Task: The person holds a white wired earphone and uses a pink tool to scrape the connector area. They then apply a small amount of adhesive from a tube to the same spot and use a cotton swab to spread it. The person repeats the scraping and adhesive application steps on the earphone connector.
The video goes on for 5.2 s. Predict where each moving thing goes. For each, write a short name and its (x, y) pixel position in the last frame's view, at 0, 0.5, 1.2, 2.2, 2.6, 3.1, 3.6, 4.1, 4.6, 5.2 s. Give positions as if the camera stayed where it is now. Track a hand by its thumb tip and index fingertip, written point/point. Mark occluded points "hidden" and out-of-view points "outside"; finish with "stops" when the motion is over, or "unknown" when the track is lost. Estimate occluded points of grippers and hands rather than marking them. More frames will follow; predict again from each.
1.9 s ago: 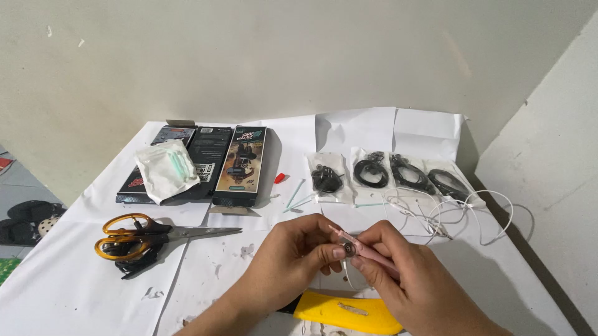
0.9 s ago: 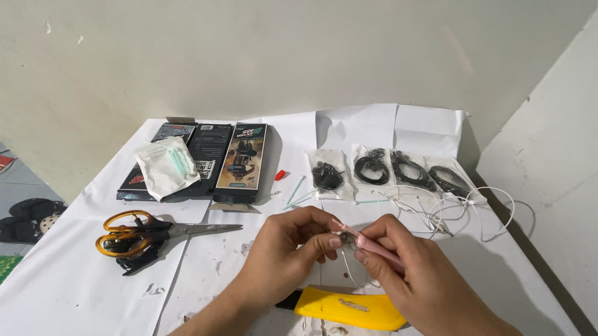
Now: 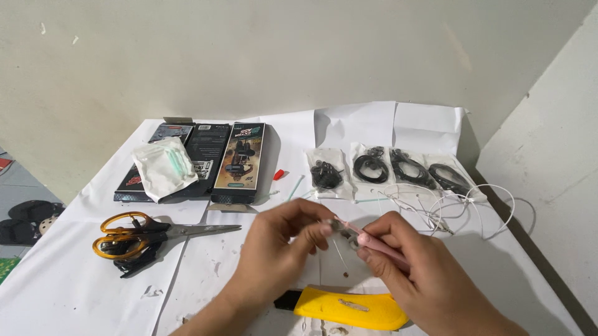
white wired earphone: (338, 227) (336, 227) (339, 225) (341, 234) (343, 237) (348, 245) (346, 241) (341, 236) (339, 231) (330, 219)
pink pen-shaped tool: (374, 244) (390, 227) hidden (368, 245) (368, 248) (368, 245) (369, 247) (369, 246) (369, 247) (365, 265)
left hand: (332, 227)/(333, 222) (334, 230)/(333, 223) (334, 229)/(334, 226) (338, 235)/(340, 226) (339, 236)/(340, 229) (344, 246)/(348, 237) (344, 243)/(345, 235) (336, 236)/(341, 228) (332, 228)/(337, 225) (325, 221)/(327, 218)
right hand: (362, 256)/(362, 250) (378, 239)/(378, 224) outside (360, 255)/(351, 238) (361, 257)/(351, 239) (360, 257)/(354, 238) (360, 258)/(352, 237) (360, 259)/(351, 237) (359, 257)/(351, 238) outside

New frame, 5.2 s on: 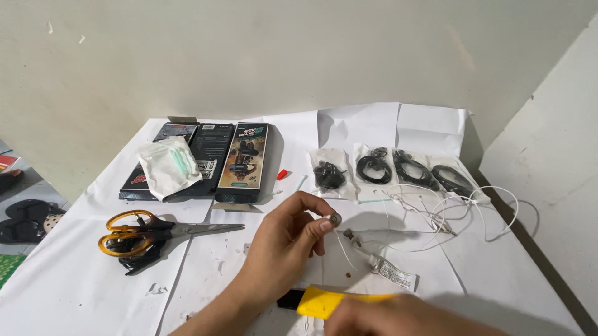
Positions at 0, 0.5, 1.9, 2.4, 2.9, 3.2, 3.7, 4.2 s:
white wired earphone: (334, 219) (339, 227) (346, 236) stops
pink pen-shaped tool: (368, 265) (365, 281) hidden hidden hidden hidden hidden (383, 242)
left hand: (329, 221)/(330, 218) (335, 227)/(340, 223) (344, 237)/(344, 232) stops
right hand: outside (344, 302)/(346, 279) outside unknown

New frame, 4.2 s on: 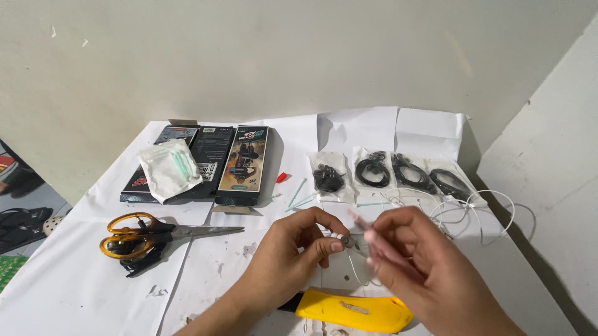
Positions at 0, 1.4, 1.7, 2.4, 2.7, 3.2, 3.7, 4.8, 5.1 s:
white wired earphone: (345, 240) (343, 237) (344, 239) (343, 237) (340, 230) (331, 217) (336, 221) (341, 240) (336, 235)
pink pen-shaped tool: (381, 245) (369, 249) (368, 248) (368, 248) (371, 249) (373, 253) hidden (367, 252) (369, 251)
left hand: (344, 242)/(344, 237) (338, 234)/(343, 230) (342, 238)/(353, 233) (343, 241)/(339, 230) (334, 230)/(325, 221) (324, 215)/(320, 215) (330, 221)/(333, 219) (346, 241)/(345, 234) (348, 244)/(341, 229)
right hand: (371, 266)/(370, 243) (359, 259)/(356, 247) (361, 261)/(357, 246) (360, 260)/(356, 246) (362, 259)/(359, 245) (365, 261)/(364, 253) (336, 321)/(330, 314) (361, 258)/(352, 247) (362, 257)/(354, 250)

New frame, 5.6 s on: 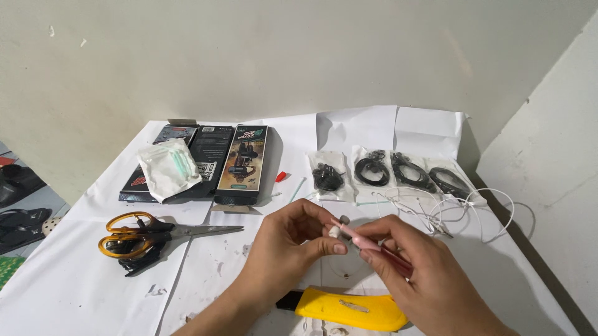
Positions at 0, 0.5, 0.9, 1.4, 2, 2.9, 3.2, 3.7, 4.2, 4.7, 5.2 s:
white wired earphone: (335, 232) (336, 230) (332, 237) (334, 245) (336, 238) (340, 239) (332, 240) (335, 236) (332, 226) (338, 235) (341, 237)
left hand: (348, 248)/(335, 225) (347, 243)/(341, 220) (352, 253)/(349, 234) (352, 258)/(350, 237) (350, 247)/(350, 232) (348, 251)/(347, 233) (353, 255)/(352, 236) (350, 248)/(350, 231) (340, 233)/(339, 221) (346, 244)/(340, 229) (350, 251)/(346, 230)
right hand: (364, 253)/(354, 240) (362, 260)/(355, 252) (360, 265)/(349, 255) (360, 262)/(351, 254) (363, 258)/(356, 249) (363, 257)/(357, 248) (361, 265)/(351, 252) (369, 264)/(360, 253) (334, 333)/(327, 322) (372, 257)/(363, 237) (361, 259)/(348, 246)

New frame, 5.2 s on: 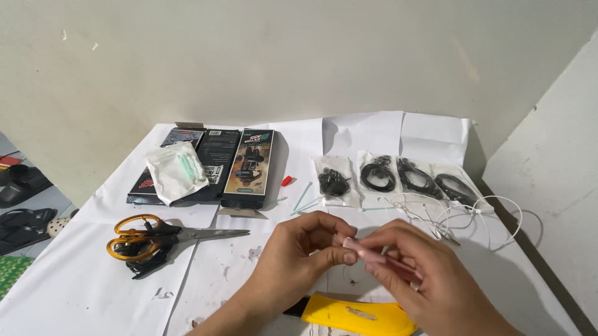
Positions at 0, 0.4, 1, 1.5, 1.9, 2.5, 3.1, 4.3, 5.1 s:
white wired earphone: (349, 243) (347, 241) (348, 240) (343, 241) (339, 231) (344, 245) (348, 249) (341, 241) (343, 237)
pink pen-shaped tool: (378, 259) (379, 252) (375, 258) (378, 254) (383, 253) (390, 251) (375, 262) (371, 251) (375, 251)
left hand: (358, 257)/(354, 236) (354, 252)/(351, 231) (356, 253)/(352, 234) (354, 252)/(351, 231) (347, 239)/(346, 223) (358, 259)/(358, 235) (365, 266)/(362, 244) (352, 247)/(352, 236) (351, 246)/(351, 231)
right hand: (369, 266)/(356, 251) (373, 260)/(365, 248) (367, 267)/(358, 255) (374, 264)/(365, 250) (336, 334)/outside (382, 260)/(369, 245) (369, 270)/(362, 260) (368, 260)/(358, 247) (367, 256)/(360, 248)

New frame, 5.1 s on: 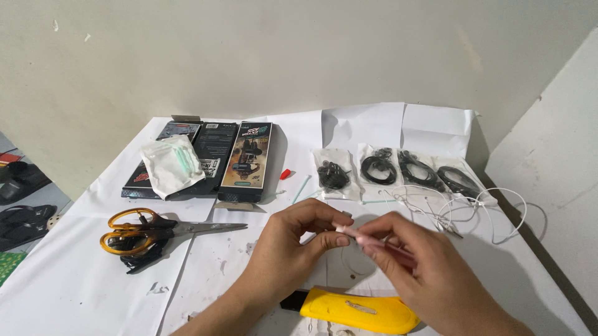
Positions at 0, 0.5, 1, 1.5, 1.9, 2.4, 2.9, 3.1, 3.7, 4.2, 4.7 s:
white wired earphone: (341, 229) (344, 232) (334, 219) (336, 221) (338, 224) (342, 230) (341, 235) (345, 236) (344, 231) (339, 215) (335, 211)
pink pen-shaped tool: (374, 243) (368, 245) (374, 280) (371, 278) (388, 254) (384, 243) (377, 247) (378, 242) (385, 240) (418, 221) (408, 214)
left hand: (349, 238)/(349, 223) (354, 242)/(354, 226) (342, 227)/(343, 212) (345, 230)/(344, 215) (347, 232)/(345, 218) (352, 241)/(349, 223) (357, 245)/(356, 230) (357, 246)/(357, 231) (352, 245)/(341, 222) (339, 224)/(343, 209) (333, 217)/(337, 207)
right hand: (366, 248)/(359, 240) (371, 250)/(362, 251) outside/(347, 262) (367, 335)/(342, 262) (371, 280)/(360, 243) (375, 254)/(368, 239) (368, 259)/(364, 247) (373, 253)/(366, 245) (376, 251)/(367, 239) (410, 228)/(407, 217) (402, 265)/(407, 253)

